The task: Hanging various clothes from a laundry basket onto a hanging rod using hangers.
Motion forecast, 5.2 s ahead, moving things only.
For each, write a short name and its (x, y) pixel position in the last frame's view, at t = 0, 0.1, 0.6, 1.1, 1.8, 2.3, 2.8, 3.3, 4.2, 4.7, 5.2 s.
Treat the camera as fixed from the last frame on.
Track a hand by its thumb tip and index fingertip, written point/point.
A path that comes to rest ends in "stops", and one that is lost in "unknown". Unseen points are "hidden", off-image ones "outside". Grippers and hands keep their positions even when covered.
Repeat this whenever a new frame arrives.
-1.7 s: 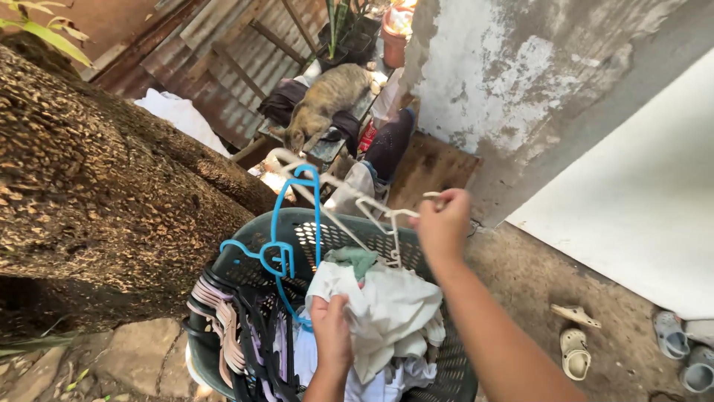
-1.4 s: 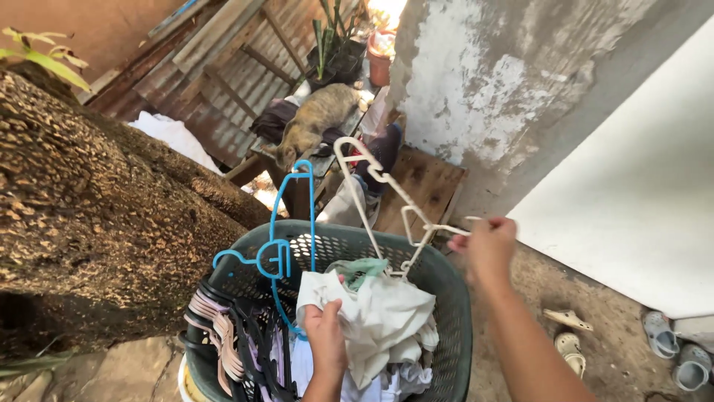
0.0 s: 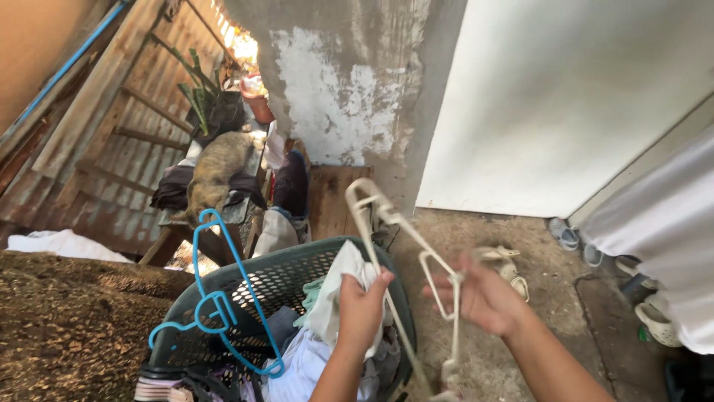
cream plastic hanger: (430, 279) (443, 275) (529, 188) (668, 152) (604, 215) (574, 222) (591, 221) (608, 241) (659, 158) (591, 218) (561, 211)
off-white sleeveless shirt: (340, 293) (344, 280) (397, 226) (613, 112) (525, 273) (451, 285) (485, 283) (521, 279) (549, 281) (528, 290) (554, 292)
left hand: (388, 275)/(379, 270) (395, 259)/(382, 247) (399, 128)/(403, 124) outside (510, 204)/(509, 189) (462, 242)/(462, 229) (511, 213)/(488, 196) (531, 199)/(522, 166) (581, 201)/(569, 200) (521, 217)/(504, 212) (493, 209)/(483, 204)
right hand: (468, 257)/(447, 261) (469, 258)/(445, 265) (558, 196)/(542, 197) (658, 169)/(642, 159) (598, 213)/(582, 207) (549, 209)/(537, 211) (538, 233)/(534, 226) (544, 319)/(541, 286) (550, 287)/(553, 298) (585, 311)/(593, 297) (663, 304)/(654, 281)

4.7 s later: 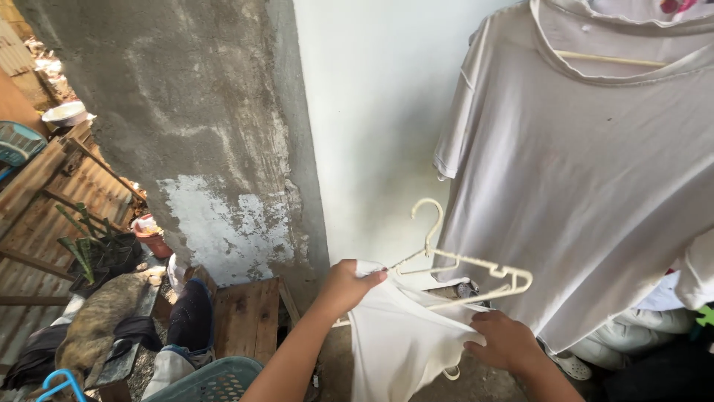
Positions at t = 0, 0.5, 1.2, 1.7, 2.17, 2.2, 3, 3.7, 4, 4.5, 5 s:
cream plastic hanger: (433, 265) (408, 264) (458, 241) (493, 223) (486, 194) (488, 190) outside outside hidden hidden hidden
off-white sleeveless shirt: (402, 341) (409, 338) (435, 326) (457, 320) (458, 299) (459, 298) (576, 190) (477, 280) stops
left hand: (384, 276)/(375, 274) (358, 274)/(354, 271) (404, 250)/(398, 250) (410, 221)/(400, 213) (412, 196)/(408, 192) (413, 191)/(409, 187) (499, 125)/(490, 110) (477, 189)/(468, 174) (435, 243)/(425, 231) (250, 398)/(246, 395) outside
right hand: (470, 347)/(476, 331) (512, 323)/(503, 305) (532, 265)/(539, 234) (570, 249)/(567, 241) (611, 246)/(602, 222) (613, 247)/(603, 220) outside (665, 128)/(698, 98) (461, 222)/(467, 200) (311, 362)/(313, 341) outside

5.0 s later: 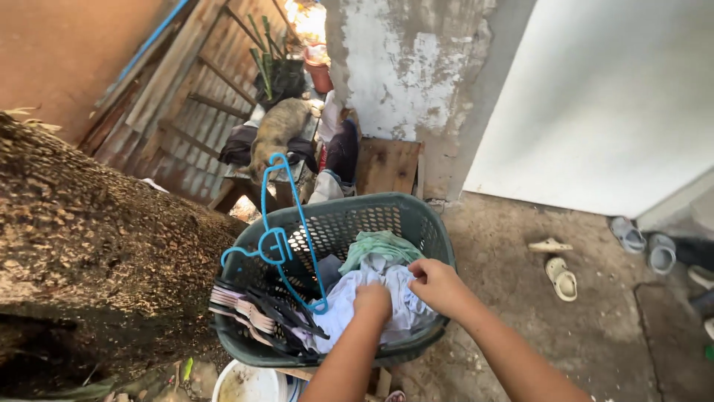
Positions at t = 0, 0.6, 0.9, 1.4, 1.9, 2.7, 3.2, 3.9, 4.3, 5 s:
small white tank top with brown collar: hidden hidden hidden hidden (417, 281) (418, 273) (386, 235) (386, 240) (387, 236) (338, 254)
pale lavender garment: (348, 304) (359, 282) (307, 271) (325, 306) stops
crumpled gray-white garment: (402, 293) (402, 293) (402, 293) (383, 285) (345, 252) (323, 295) stops
left hand: (380, 316)/(378, 299) (341, 217)/(341, 215) (345, 236)/(338, 228) (415, 304)/(415, 287) (369, 245)/(364, 241) (411, 251)/(418, 237) (396, 187)/(398, 184) (312, 197)/(315, 181) (340, 241)/(347, 215) (310, 249)/(325, 221)
right hand: (411, 282)/(412, 269) (382, 269)/(378, 251) (411, 273)/(410, 261) (414, 285)/(410, 276) (419, 279)/(418, 271) (420, 267)/(420, 249) (425, 156)/(437, 139) (443, 215)/(422, 215) (431, 247)/(431, 208) (332, 307)/(318, 289)

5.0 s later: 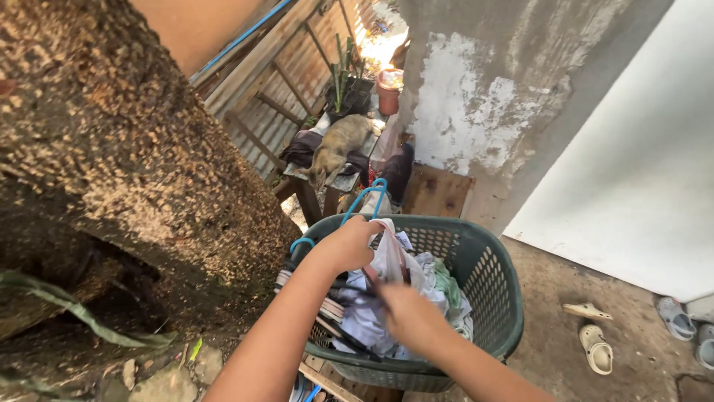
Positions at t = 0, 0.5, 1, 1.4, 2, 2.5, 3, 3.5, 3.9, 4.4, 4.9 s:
small white tank top with brown collar: (390, 262) (400, 278) (403, 282) (400, 281) (402, 290) (398, 293) (399, 291) (389, 290) (383, 291) (382, 286) (382, 278)
bunch of black and pink hangers: (329, 315) (328, 305) (343, 295) (348, 306) (351, 308) (332, 308) (339, 329) (336, 332) (336, 326) (318, 342) (343, 392)
left hand: (365, 253)/(383, 229) (364, 259)/(385, 234) (358, 257)/(381, 234) (359, 255)/(381, 234) (359, 274)/(378, 253) (354, 279)/(364, 257) (365, 284)/(370, 259) (348, 273)/(362, 254) (340, 277)/(360, 257) (339, 271)/(360, 254) (393, 219)/(411, 207)
right hand: (381, 313)/(369, 292) (350, 316)/(347, 310) (335, 302)/(336, 300) (350, 385)/(352, 355) (361, 369)/(364, 358) (364, 356)/(367, 341) (392, 372)/(391, 365) (329, 349)/(330, 341) (322, 344)/(327, 337) (354, 343)/(355, 342) (517, 315)/(516, 315)

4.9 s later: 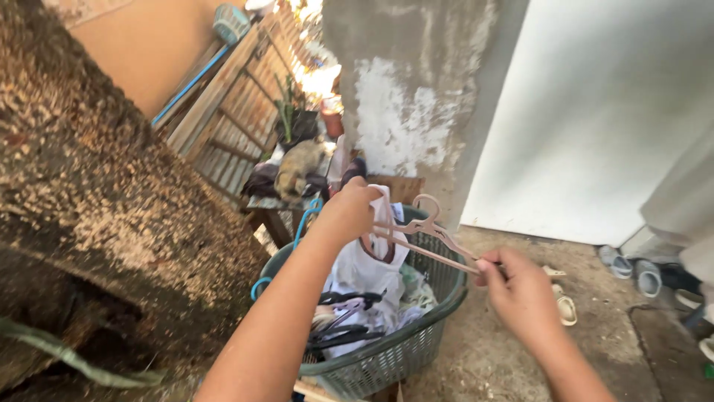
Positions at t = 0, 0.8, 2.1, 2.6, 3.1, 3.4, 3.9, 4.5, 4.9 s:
small white tank top with brown collar: (368, 262) (510, 187) (626, 222) (574, 189) (631, 209) (605, 209) (621, 210) (641, 217) (623, 203)
small pink hanger: (424, 232) (596, 86) (639, 116) (620, 112) (624, 114) (647, 122) (664, 129) (684, 135) (683, 120)
left hand: (368, 209)/(382, 196) (567, 92)/(548, 75) (594, 137)/(584, 133) (597, 117)/(583, 112) (594, 130)/(576, 126) (607, 126)/(600, 120) (605, 124)/(600, 122) (606, 154)/(608, 117) (617, 112)/(615, 109)
right hand: (484, 265)/(484, 266) (644, 135)/(638, 140) (635, 184)/(652, 184) (706, 134)/(704, 127) outside outside outside/(712, 127) outside outside

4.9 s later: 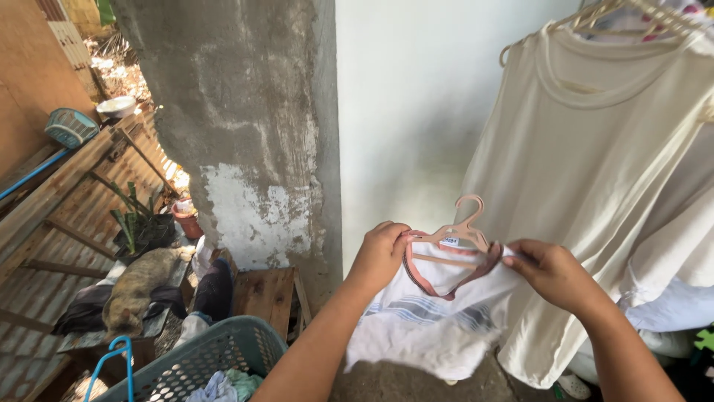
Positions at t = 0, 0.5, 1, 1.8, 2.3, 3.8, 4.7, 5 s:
small white tank top with brown collar: (435, 313) (548, 230) (562, 157) (538, 184) hidden hidden hidden hidden
small pink hanger: (457, 237) (587, 69) outside hidden hidden hidden hidden hidden
pale lavender garment: hidden hidden hidden outside outside outside (250, 375) (267, 360)
crumpled gray-white garment: (214, 390) (214, 390) (214, 390) (214, 390) (214, 390) outside outside outside
left hand: (410, 236)/(410, 232) (473, 158)/(460, 137) (498, 160)/(482, 145) (424, 238)/(416, 227) outside outside (213, 352)/(220, 338) outside/(212, 392)
right hand: (508, 255)/(507, 246) (663, 93)/(681, 88) (680, 3)/outside (448, 216)/(451, 208) outside/(261, 401) outside/(273, 401) (271, 354)/(265, 354) (271, 333)/(269, 312)

